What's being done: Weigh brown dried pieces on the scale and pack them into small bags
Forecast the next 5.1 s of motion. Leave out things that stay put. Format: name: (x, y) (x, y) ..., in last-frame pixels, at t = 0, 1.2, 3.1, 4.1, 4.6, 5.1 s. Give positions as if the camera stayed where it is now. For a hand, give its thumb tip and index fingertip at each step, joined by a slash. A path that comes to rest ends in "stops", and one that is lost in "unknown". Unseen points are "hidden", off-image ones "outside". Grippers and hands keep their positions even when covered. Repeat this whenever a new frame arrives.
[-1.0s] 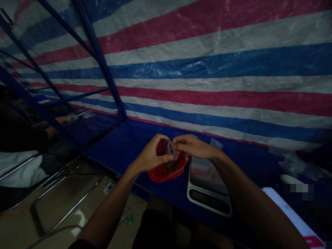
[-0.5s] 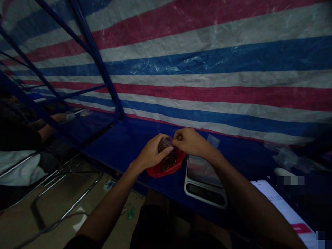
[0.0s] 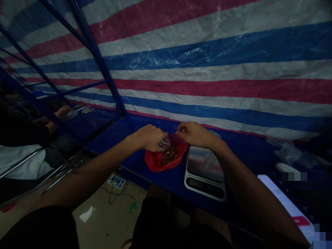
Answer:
small clear plastic bag: (165, 143) (167, 143) (163, 131) (165, 130) (164, 126) (160, 129)
right hand: (177, 133)/(177, 135) (175, 141)/(177, 143) (175, 135)/(172, 136) (173, 135)/(171, 136) (172, 132)/(171, 134) (170, 132)/(170, 133)

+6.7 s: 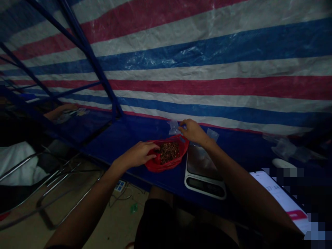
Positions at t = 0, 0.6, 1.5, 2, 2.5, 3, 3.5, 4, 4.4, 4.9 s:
small clear plastic bag: (174, 127) (188, 131) stops
left hand: (156, 156)/(162, 150) (153, 155)/(159, 152) (150, 150)/(155, 149) (155, 154)/(156, 152) (165, 156)/(164, 151) (165, 155)/(166, 150) stops
right hand: (179, 126)/(178, 126) (164, 155)/(163, 152) (163, 146)/(162, 148) (168, 155)/(164, 150) (170, 149)/(168, 153) (172, 146)/(171, 151) (198, 142)/(194, 147) (212, 151)/(213, 157) (212, 156)/(211, 157) (210, 157)/(208, 158)

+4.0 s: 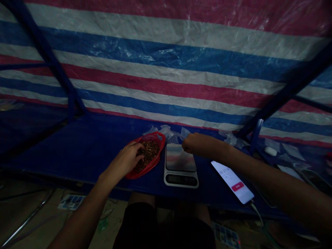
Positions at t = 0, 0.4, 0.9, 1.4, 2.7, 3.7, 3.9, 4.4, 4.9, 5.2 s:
left hand: (143, 155)/(145, 150) (143, 155)/(145, 150) (144, 155)/(146, 151) (147, 153)/(149, 149) (166, 144)/(169, 144) (190, 153)/(193, 154) (192, 153)/(193, 154) (151, 152)/(154, 146) (150, 147)/(154, 147) (172, 147)/(175, 148)
right hand: (188, 147)/(189, 152) (188, 152)/(187, 153) (186, 153)/(185, 154) (185, 148)/(182, 150) (190, 131)/(187, 138) stops

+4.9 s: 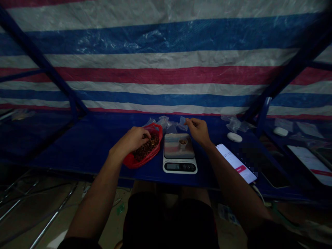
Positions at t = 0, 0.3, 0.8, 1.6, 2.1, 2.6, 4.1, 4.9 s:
left hand: (147, 139)/(151, 139) (167, 137)/(170, 137) (185, 140)/(191, 138) (149, 144)/(152, 139) (153, 137)/(157, 137) (183, 138)/(187, 143) (163, 134)/(166, 135) (151, 142)/(154, 143)

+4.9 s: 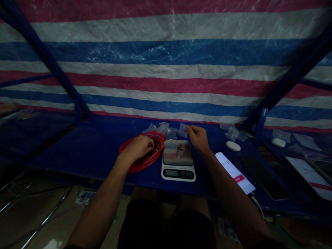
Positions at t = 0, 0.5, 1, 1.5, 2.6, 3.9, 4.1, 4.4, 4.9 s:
left hand: (151, 149)/(154, 150) (159, 146)/(162, 146) (183, 146)/(187, 150) (182, 146)/(185, 148) (181, 145)/(185, 143) (145, 151)/(147, 147) (145, 151)/(147, 147) (144, 150)/(147, 149) (151, 147)/(154, 148)
right hand: (186, 127)/(184, 134) (186, 127)/(184, 134) (188, 126)/(186, 133) (187, 126)/(185, 133) (186, 154)/(190, 154) (183, 135)/(182, 139) (166, 139)/(164, 141) (157, 141)/(156, 140) (180, 139)/(180, 140)

